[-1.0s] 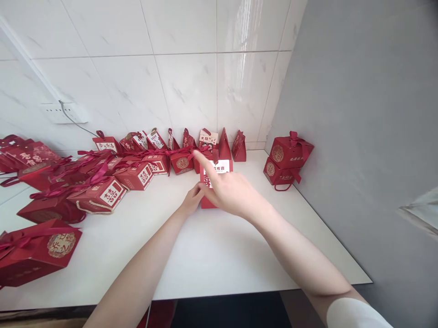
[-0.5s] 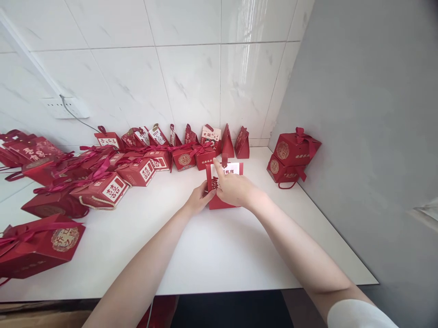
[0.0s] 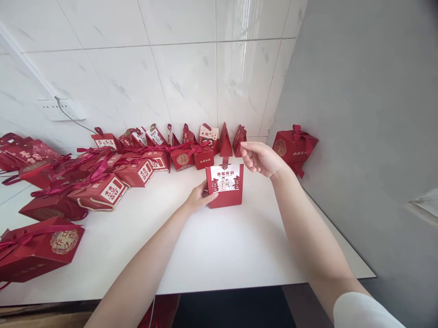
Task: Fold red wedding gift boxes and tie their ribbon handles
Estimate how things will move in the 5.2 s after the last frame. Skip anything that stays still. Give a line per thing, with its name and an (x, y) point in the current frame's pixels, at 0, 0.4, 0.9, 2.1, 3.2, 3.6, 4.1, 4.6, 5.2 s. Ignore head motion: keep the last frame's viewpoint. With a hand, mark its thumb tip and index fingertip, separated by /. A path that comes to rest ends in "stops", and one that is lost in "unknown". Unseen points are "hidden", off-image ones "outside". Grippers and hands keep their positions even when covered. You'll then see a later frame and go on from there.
red gift box with white card and window: (224, 186) (226, 186) (228, 188) (231, 188) (229, 187) (229, 188) (207, 170) (218, 176) (213, 178)
left hand: (218, 193)/(217, 181) (220, 194)/(218, 181) (220, 196)/(220, 182) (223, 198)/(222, 184) (221, 197)/(221, 184) (221, 197)/(221, 183) (193, 174)/(195, 172) (205, 184)/(208, 176) (206, 182)/(210, 187)
right hand: (241, 144)/(245, 155) (251, 149)/(258, 155) (248, 155)/(257, 159) (262, 134)/(265, 145) (253, 146)/(258, 159) (248, 154)/(247, 157) (220, 171)/(219, 163) (228, 167)/(217, 171) (228, 166)/(216, 172)

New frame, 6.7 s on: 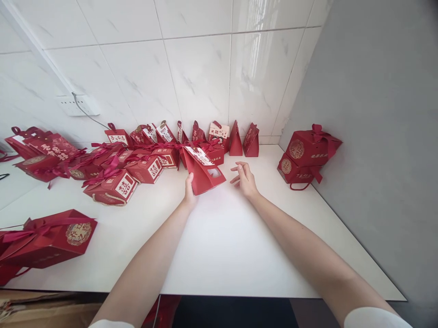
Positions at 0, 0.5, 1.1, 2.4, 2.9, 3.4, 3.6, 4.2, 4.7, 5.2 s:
red gift box with white card and window: (202, 170) (217, 180) (210, 171) (219, 182) (124, 221) hidden outside outside outside outside
left hand: (192, 172)/(203, 166) (208, 178)/(206, 168) (196, 168)/(205, 167) (188, 176)/(204, 179) unknown
right hand: (240, 165)/(235, 164) (228, 176)/(222, 181) (236, 171)/(226, 172) (221, 205)/(220, 187) (151, 211)/(154, 189) unknown

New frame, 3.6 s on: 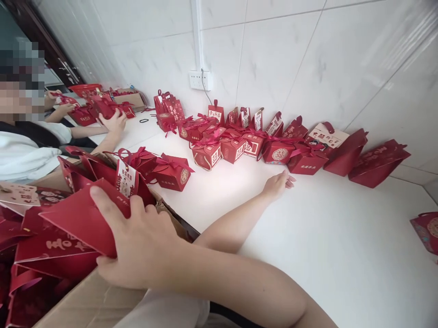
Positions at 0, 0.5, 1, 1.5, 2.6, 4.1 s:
red gift box with white card and window: (92, 214) (79, 202) (93, 196) (102, 194) (72, 206) (100, 187)
left hand: (286, 169)/(296, 181) (290, 170)/(297, 182) (290, 171)/(296, 182) (296, 175)/(296, 177) (55, 200)/(5, 202) (110, 166)/(80, 166)
right hand: (88, 252)/(96, 183) (72, 243)/(75, 199) (124, 235)/(113, 206) (297, 191)/(295, 183) (299, 196)/(297, 191) (298, 197)/(296, 192)

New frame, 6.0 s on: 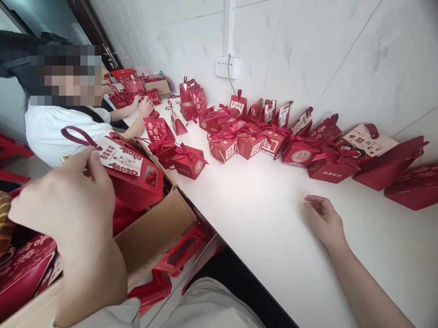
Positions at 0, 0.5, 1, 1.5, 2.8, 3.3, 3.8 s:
red gift box with white card and window: hidden (135, 174) (141, 183) (135, 177) (135, 177) hidden hidden
right hand: (307, 204)/(309, 199) (306, 203)/(306, 198) (305, 202)/(304, 197) (306, 199)/(304, 193) (304, 202)/(302, 196) stops

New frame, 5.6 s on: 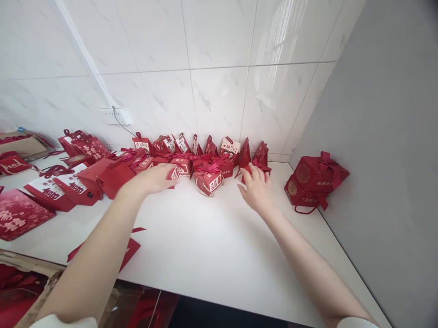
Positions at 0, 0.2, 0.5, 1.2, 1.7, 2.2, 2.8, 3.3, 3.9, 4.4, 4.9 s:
red hexagonal box with gold emblem and ribbon: (123, 251) (123, 251) (131, 243) (184, 179) (215, 187) stops
red hexagonal box with white label and rope handle: (209, 181) (209, 181) (207, 182) (239, 182) (238, 183) (238, 187) (236, 191) (235, 189) (237, 189) stops
red hexagonal box with white label and ribbon: hidden (163, 175) (163, 175) (163, 175) (163, 177) (191, 183) stops
red gift box with white illustrated card: hidden hidden hidden hidden (59, 229) (59, 229) (59, 229) (83, 219) (157, 212) (173, 223) (173, 223)
red gift box with white card and window: hidden hidden hidden hidden (103, 215) (103, 215) (103, 215) (123, 215) (149, 188) (145, 195) (142, 187)
red tapered gift box with gold tab: hidden hidden hidden hidden hidden (98, 195) (98, 195) (98, 195) (171, 175) stops
right hand: (241, 183)/(242, 169) (213, 191)/(212, 177) (203, 186)/(206, 172) (249, 182)/(245, 177) (250, 180)/(251, 178) (242, 182)/(241, 177) (226, 186)/(223, 176) (234, 182)/(232, 175) stops

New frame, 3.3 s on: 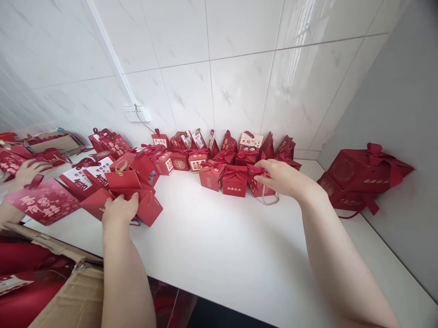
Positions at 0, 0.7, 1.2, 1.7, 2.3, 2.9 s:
red gift box with white illustrated card: (106, 206) (176, 204) (191, 217) (191, 217) (191, 217) (242, 200)
red gift box with white card and window: (142, 205) (169, 178) (164, 185) (162, 177) (159, 168) (159, 168)
red tapered gift box with gold tab: (125, 180) (189, 166) stops
left hand: (137, 191)/(124, 197) (168, 188)/(175, 181) (162, 191)/(168, 179) unknown
right hand: (259, 175)/(255, 168) (263, 175)/(260, 170) (263, 176)/(260, 171) (262, 177)/(257, 170) (262, 179)/(256, 171) (259, 166)/(260, 173)

